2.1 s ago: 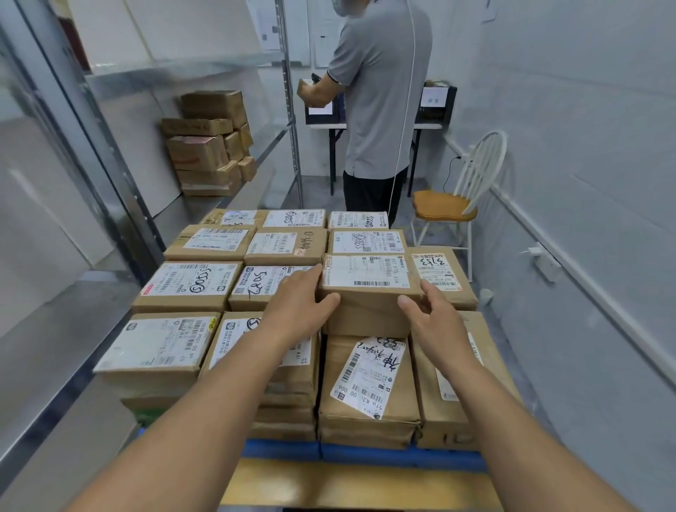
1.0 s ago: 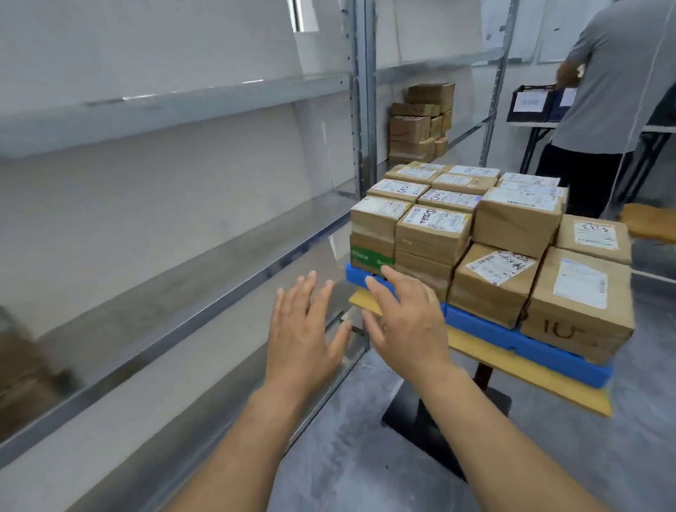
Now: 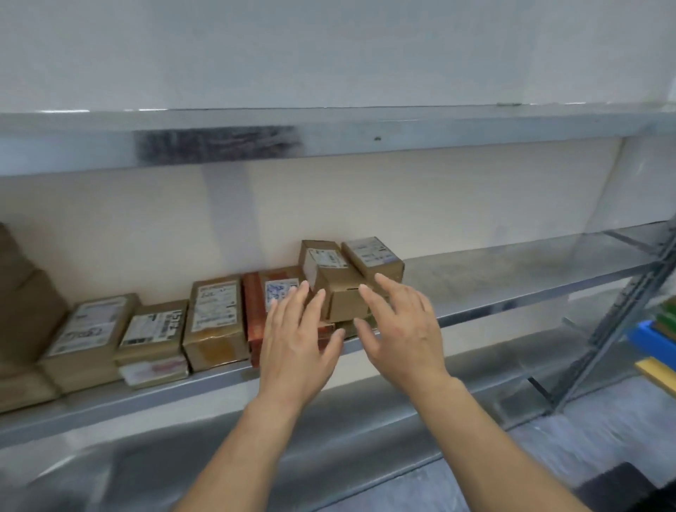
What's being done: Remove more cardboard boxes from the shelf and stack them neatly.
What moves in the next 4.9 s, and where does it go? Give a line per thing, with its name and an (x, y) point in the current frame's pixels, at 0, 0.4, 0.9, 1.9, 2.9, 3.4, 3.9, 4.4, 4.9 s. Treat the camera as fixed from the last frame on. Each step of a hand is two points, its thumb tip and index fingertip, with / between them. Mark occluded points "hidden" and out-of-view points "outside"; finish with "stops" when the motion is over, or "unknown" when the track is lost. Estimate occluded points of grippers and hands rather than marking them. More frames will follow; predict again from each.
cardboard box with blue-tab label: (13, 259) (13, 259) (13, 259) outside (101, 319) (113, 313) (109, 324) (95, 338) (197, 348)
left hand: (339, 329)/(318, 299) (232, 351)/(209, 321) (54, 424)/(14, 383) outside (72, 314)/(58, 313) (84, 303)/(75, 317) (101, 352)/(83, 311) (100, 379)/(84, 315) (188, 390)/(172, 314)
right hand: (361, 316)/(366, 290) (255, 323)/(262, 299) (127, 381)/(141, 352) outside (143, 314)/(171, 289) (168, 291)/(186, 277) (156, 333)/(176, 304) (147, 374)/(165, 318) (244, 396)/(265, 335)

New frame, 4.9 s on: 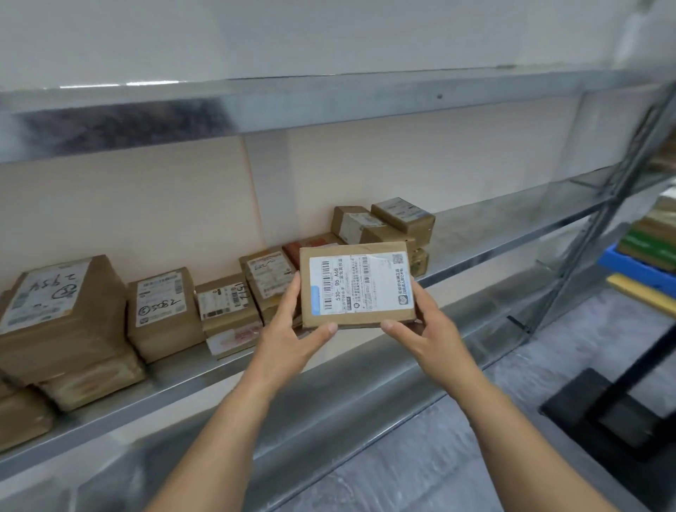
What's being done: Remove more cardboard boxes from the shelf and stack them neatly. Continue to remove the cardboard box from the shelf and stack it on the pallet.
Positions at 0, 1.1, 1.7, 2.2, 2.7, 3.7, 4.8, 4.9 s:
cardboard box with blue-tab label: (357, 284) outside outside outside outside outside hidden hidden
left hand: (336, 326)/(300, 267) (650, 307)/(628, 249) outside outside outside outside (542, 290)/(496, 268) (518, 300)/(469, 277)
right hand: (383, 325)/(400, 270) outside outside outside outside outside (542, 279)/(539, 253) (527, 289)/(512, 261)

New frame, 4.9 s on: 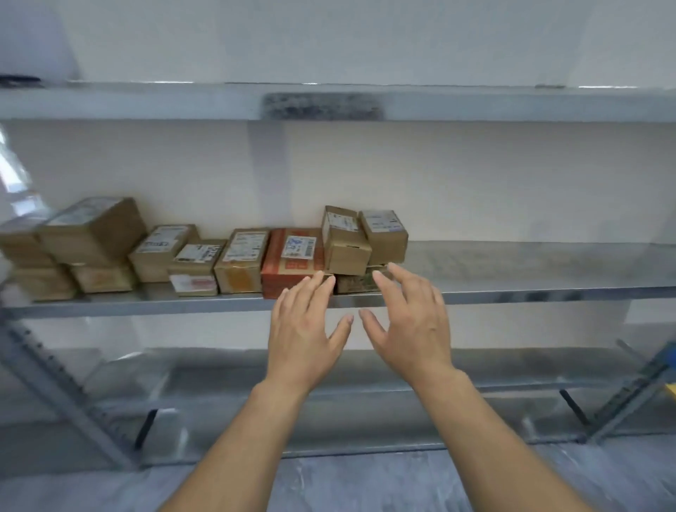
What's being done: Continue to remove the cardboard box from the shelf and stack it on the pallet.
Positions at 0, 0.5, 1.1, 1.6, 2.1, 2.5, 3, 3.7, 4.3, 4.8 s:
cardboard box marked 2954: (95, 229) (95, 229) (95, 229) (95, 229) (91, 227) (103, 222) (123, 222) (157, 217) (285, 232) (506, 308)
left hand: (349, 313)/(329, 281) (217, 310)/(193, 286) (109, 249)/(77, 232) (69, 237)/(37, 222) (65, 232)/(30, 222) (64, 215)/(52, 211) (77, 222)/(65, 206) (115, 237)/(114, 208) (250, 252)/(249, 209) (453, 327)/(452, 272)
right hand: (365, 306)/(379, 279) (225, 302)/(243, 274) (148, 246)/(165, 235) (127, 225)/(142, 213) (112, 202)/(125, 201) (120, 203)/(129, 205) (131, 222)/(141, 205) (162, 241)/(183, 208) (299, 271)/(335, 235) (523, 369)/(588, 330)

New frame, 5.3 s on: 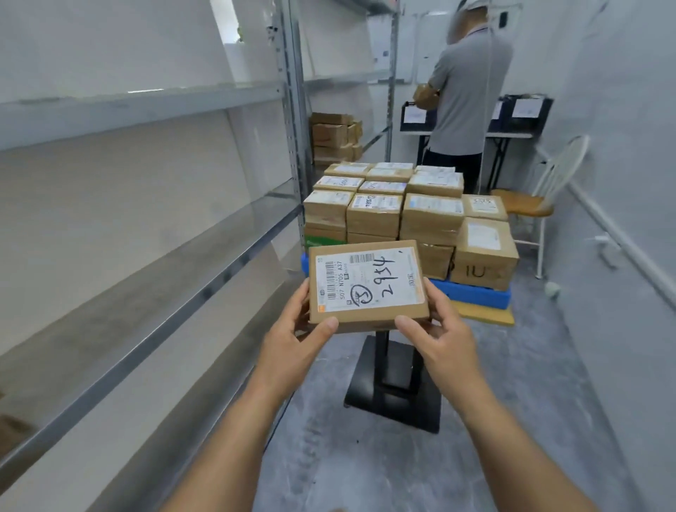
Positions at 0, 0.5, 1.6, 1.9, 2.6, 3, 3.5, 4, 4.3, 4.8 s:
cardboard box marked 2954: (368, 285) (438, 180) (521, 144) (505, 160) (492, 177) (490, 180) (490, 180) (490, 180) hidden hidden
left hand: (335, 320)/(315, 272) (410, 197)/(401, 169) (499, 143)/(496, 137) (486, 158)/(485, 155) (474, 173)/(470, 175) (483, 161)/(483, 154) (453, 157)/(448, 143) (373, 195)/(350, 187) (320, 240)/(288, 231) (176, 354)/(99, 357)
right hand: (394, 317)/(418, 274) (458, 205)/(473, 181) (535, 150)/(545, 141) (517, 165)/(524, 157) (505, 178)/(509, 177) (502, 163)/(505, 158) (465, 152)/(462, 147) (383, 191)/(375, 183) (328, 224)/(317, 212) (178, 337)/(154, 318)

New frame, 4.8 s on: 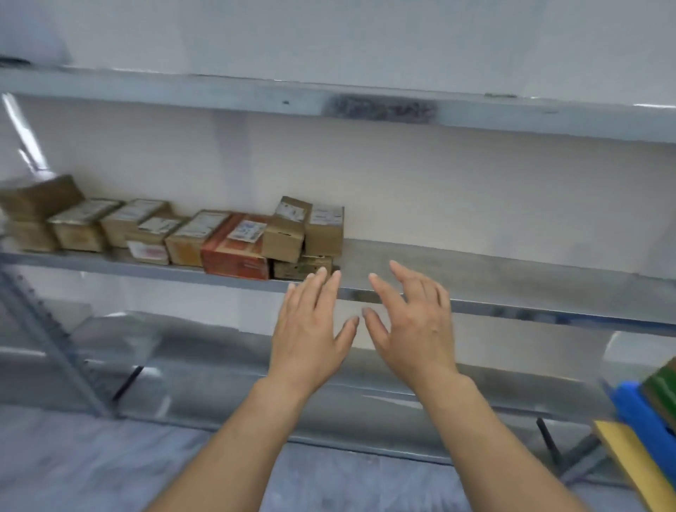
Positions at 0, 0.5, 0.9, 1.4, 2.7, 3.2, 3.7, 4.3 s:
cardboard box marked 0555: (40, 196) (40, 196) (40, 196) (40, 196) (22, 195) (15, 192) outside (22, 199)
left hand: (357, 313)/(335, 273) (211, 274)/(177, 242) (181, 243)/(150, 214) (108, 241)/(77, 218) outside outside outside outside
right hand: (371, 305)/(377, 280) (228, 275)/(231, 256) (195, 235)/(201, 223) (131, 238)/(142, 232) (40, 173)/(56, 175) (27, 183)/(40, 179) (0, 191)/outside (15, 206)/(45, 187)

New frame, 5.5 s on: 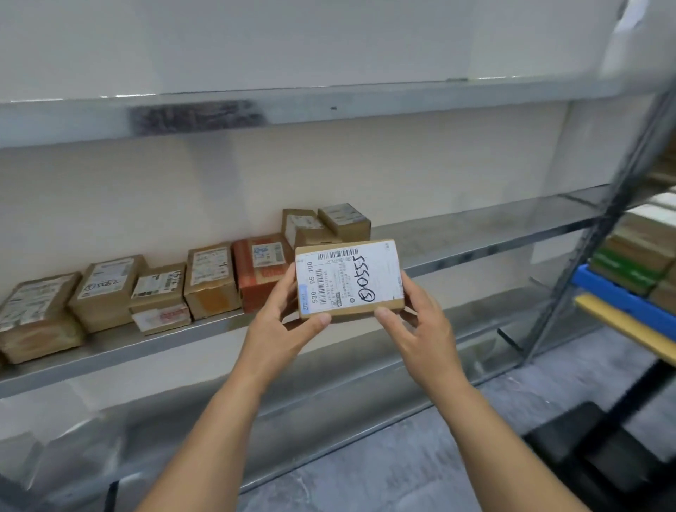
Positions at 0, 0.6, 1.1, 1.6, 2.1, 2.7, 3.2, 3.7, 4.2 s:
cardboard box marked 0555: (349, 280) (523, 238) (607, 201) outside outside outside outside outside outside
left hand: (330, 318)/(299, 257) (485, 274)/(476, 224) (571, 237)/(565, 195) outside outside outside outside outside outside
right hand: (376, 310)/(392, 271) (533, 277)/(556, 250) (612, 247)/(649, 225) outside outside outside outside outside outside

